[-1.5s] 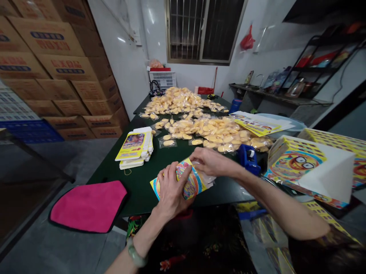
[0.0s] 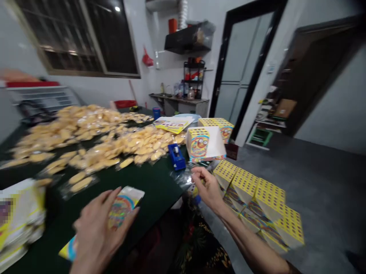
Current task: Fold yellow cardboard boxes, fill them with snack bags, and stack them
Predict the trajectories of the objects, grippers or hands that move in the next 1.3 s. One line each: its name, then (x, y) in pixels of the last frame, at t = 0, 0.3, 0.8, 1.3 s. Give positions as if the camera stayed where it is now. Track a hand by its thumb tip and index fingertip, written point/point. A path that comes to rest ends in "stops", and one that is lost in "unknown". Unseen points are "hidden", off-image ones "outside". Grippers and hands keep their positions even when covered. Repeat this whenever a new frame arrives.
yellow triangular cardboard box: (112, 217) (110, 218) (114, 217) (100, 221)
left hand: (131, 208)/(121, 194) (129, 222)/(114, 203) (121, 233)/(105, 209) (124, 225)/(66, 240)
right hand: (191, 176)/(190, 176) (153, 193)/(154, 189) (142, 199)/(142, 193) (117, 214)/(118, 193)

